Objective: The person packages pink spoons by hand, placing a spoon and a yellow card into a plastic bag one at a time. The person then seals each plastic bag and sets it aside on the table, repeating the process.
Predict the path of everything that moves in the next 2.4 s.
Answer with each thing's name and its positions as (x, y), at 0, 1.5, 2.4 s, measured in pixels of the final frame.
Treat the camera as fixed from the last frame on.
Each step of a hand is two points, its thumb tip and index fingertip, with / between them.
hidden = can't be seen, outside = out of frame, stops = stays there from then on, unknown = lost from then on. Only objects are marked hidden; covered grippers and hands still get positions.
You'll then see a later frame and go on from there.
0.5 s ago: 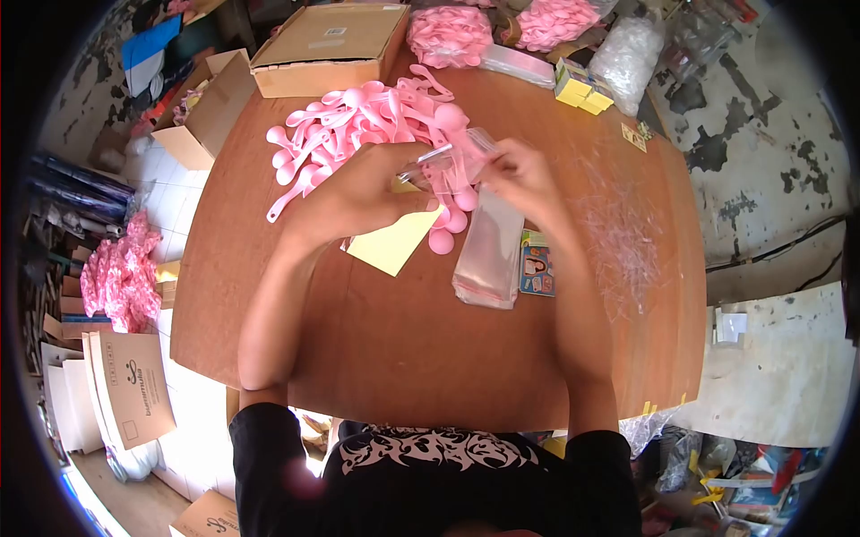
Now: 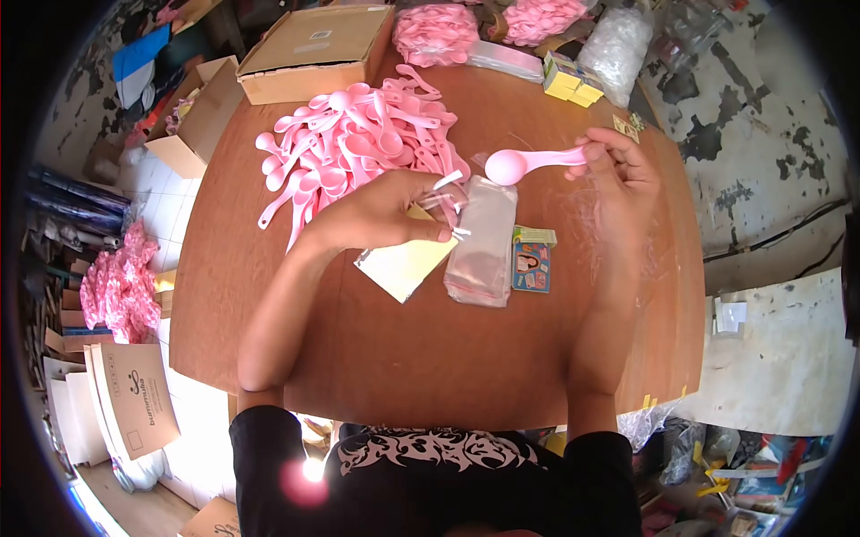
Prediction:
pink plastic spoon: (535, 161) (499, 235) hidden
clear plastic bag with yellow card: (414, 251) (466, 227) (489, 266)
left hand: (448, 235)/(462, 205) (497, 229)/(508, 182) (495, 268)/(518, 234)
right hand: (588, 141)/(586, 125) (547, 195)/(546, 182) (536, 247)/(539, 236)

